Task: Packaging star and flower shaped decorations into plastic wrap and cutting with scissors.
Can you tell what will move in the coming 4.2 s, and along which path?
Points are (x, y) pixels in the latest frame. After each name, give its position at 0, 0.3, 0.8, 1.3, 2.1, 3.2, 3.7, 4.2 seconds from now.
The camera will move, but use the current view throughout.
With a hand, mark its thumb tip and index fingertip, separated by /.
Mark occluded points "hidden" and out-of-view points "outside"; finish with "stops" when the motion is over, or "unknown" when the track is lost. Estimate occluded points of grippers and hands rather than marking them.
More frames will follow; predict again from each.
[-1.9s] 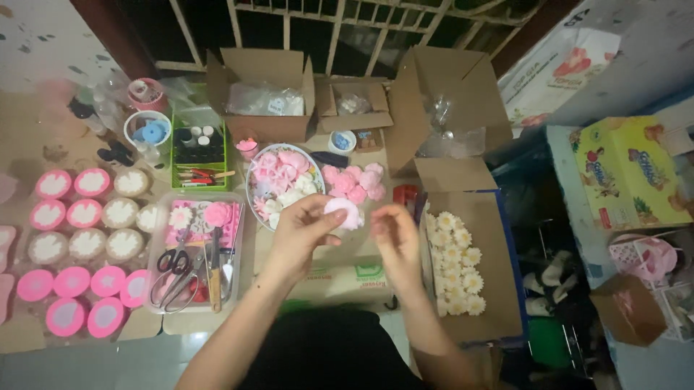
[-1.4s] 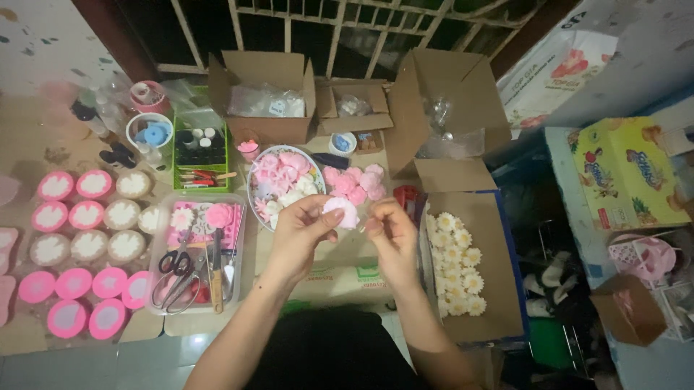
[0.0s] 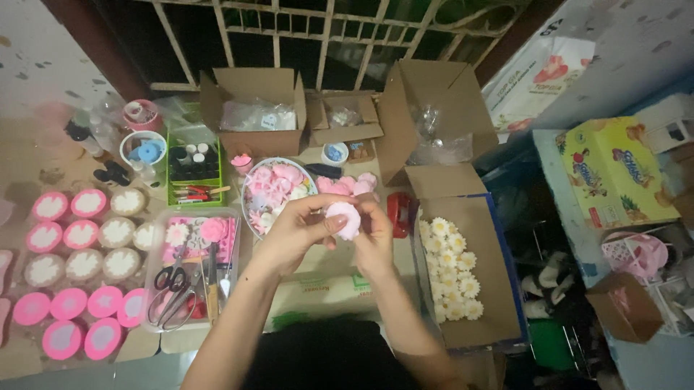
pale pink flower decoration: (344, 220) (349, 227) (344, 233) (342, 235) (333, 224) (345, 237) (361, 262) (337, 237)
left hand: (342, 219)/(351, 203) (344, 225)/(350, 204) (350, 250)/(341, 202) (345, 252)/(344, 194) (336, 235)/(334, 216) (347, 245)/(348, 227) (355, 269)/(358, 247) (336, 241)/(335, 229)
right hand: (345, 220)/(349, 213) (349, 223)/(355, 219) (365, 220)/(372, 211) (347, 239)/(350, 217) (394, 205)/(385, 205) (357, 229)/(351, 222) (369, 262)/(359, 261) (347, 251)/(341, 249)

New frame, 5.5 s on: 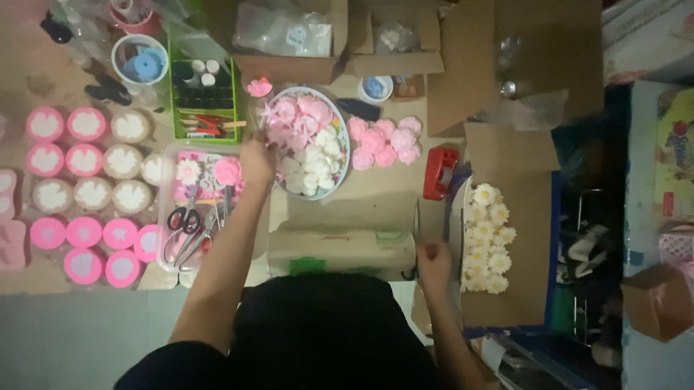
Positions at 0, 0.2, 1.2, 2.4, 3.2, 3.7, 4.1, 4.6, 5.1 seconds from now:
pink star decoration: hidden hidden hidden hidden hidden hidden (258, 165) (262, 158) (283, 199)
plastic wrap roll with green print: (342, 251) (342, 251) (339, 231) (333, 218) stops
left hand: (273, 147)/(267, 135) (269, 179)/(264, 175) (268, 230)/(266, 228) (269, 208)/(269, 208) (280, 206)/(279, 203) (283, 227)/(285, 221) (281, 221)/(281, 217) (274, 205)/(274, 203) (276, 195)/(279, 190)
right hand: (419, 247)/(424, 246) (417, 239)/(420, 235) (405, 208)/(397, 209) (292, 210)/(293, 209) (302, 203)/(301, 200) (280, 165)/(276, 147) (311, 148)/(318, 137) (270, 164)/(273, 147) (297, 186)/(285, 183)

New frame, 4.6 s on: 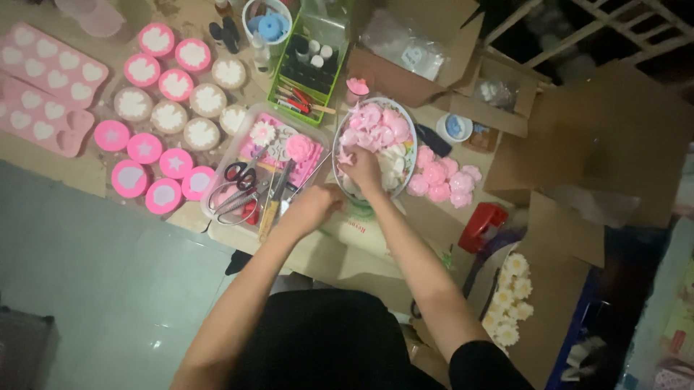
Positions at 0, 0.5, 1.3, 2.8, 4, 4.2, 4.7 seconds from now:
pink star decoration: (345, 158) (346, 203) (342, 214) (344, 207) (353, 219) stops
long black-handled scissors: (419, 303) (419, 303) (419, 303) (419, 303) (436, 295) (421, 311) (413, 257)
left hand: (338, 206)/(339, 204) (341, 197)/(345, 193) (337, 186)/(343, 185) (329, 189)/(339, 183) (345, 204)/(348, 198) (347, 202)/(350, 195) (347, 202)/(352, 192)
right hand: (339, 165)/(348, 151) (354, 195)/(343, 188) (341, 214)/(338, 202) (341, 207)/(342, 194) (420, 307)/(439, 311) (413, 324)/(418, 320) (414, 281)/(434, 259)

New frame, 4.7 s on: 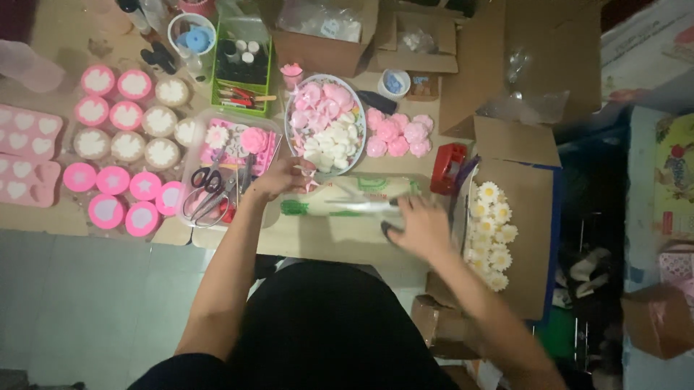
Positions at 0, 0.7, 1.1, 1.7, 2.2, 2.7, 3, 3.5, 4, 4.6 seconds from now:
pink star decoration: (310, 182) (304, 177) (303, 177) (334, 136) (451, 183) (503, 204) (509, 209) (505, 198) (517, 200) (514, 205)
long black-handled scissors: (380, 207) (366, 188) (338, 208) (421, 241) (424, 245) (500, 276) stops
left hand: (309, 179)/(313, 169) (304, 179)/(308, 167) (303, 179)/(307, 166) (342, 144)/(340, 126) (448, 188)/(448, 155) (499, 209)/(505, 173) (506, 214)/(508, 182) (508, 207)/(508, 174) (513, 205)/(513, 172) (518, 208)/(522, 184)
right hand: (387, 228)/(400, 203) (385, 202)/(385, 176) (350, 223)/(356, 203) (408, 251)/(414, 254) (419, 251)/(424, 262) (504, 237)/(504, 214) (498, 236)/(503, 233) (525, 222)/(517, 216) (542, 220)/(535, 213) (516, 222)/(510, 220)

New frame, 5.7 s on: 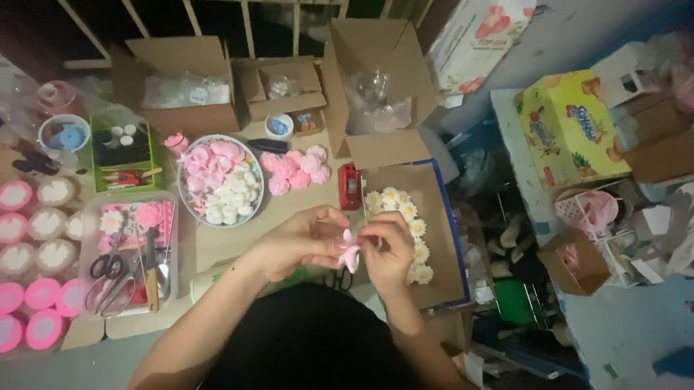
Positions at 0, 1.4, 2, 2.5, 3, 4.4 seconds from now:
pink star decoration: (349, 252) (339, 244) (337, 244) (338, 241) (335, 228) (355, 215)
left hand: (343, 246)/(347, 225) (340, 249)/(340, 227) (342, 255)/(344, 236) (338, 246)/(338, 237) (336, 230)/(335, 226) (355, 219)/(359, 213)
right hand: (355, 234)/(361, 231) (370, 231)/(371, 234) (350, 240)/(347, 239) (345, 240)/(335, 238) (355, 242)/(350, 237) (367, 218)/(359, 216)

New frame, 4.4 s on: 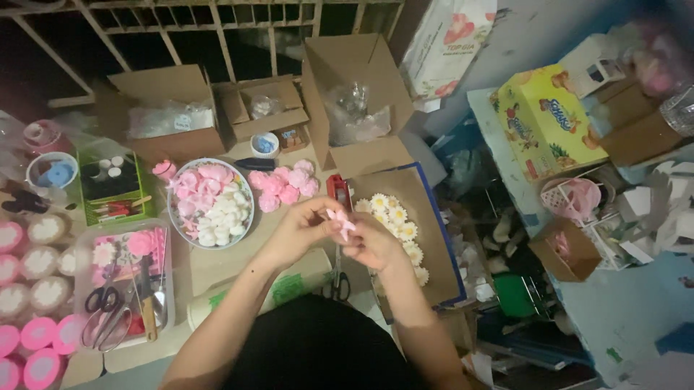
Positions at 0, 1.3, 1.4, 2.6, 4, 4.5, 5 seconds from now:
left hand: (340, 225)/(344, 219) (349, 232)/(328, 183) (346, 234)/(329, 184) (349, 236)/(341, 206) (335, 227)/(337, 185) (335, 227)/(304, 165) (339, 233)/(320, 164)
right hand: (354, 223)/(346, 222) (360, 239)/(375, 214) (355, 236)/(367, 220) (374, 218)/(373, 225) (341, 235)/(325, 217) (353, 222)/(351, 219) (358, 229)/(356, 210)

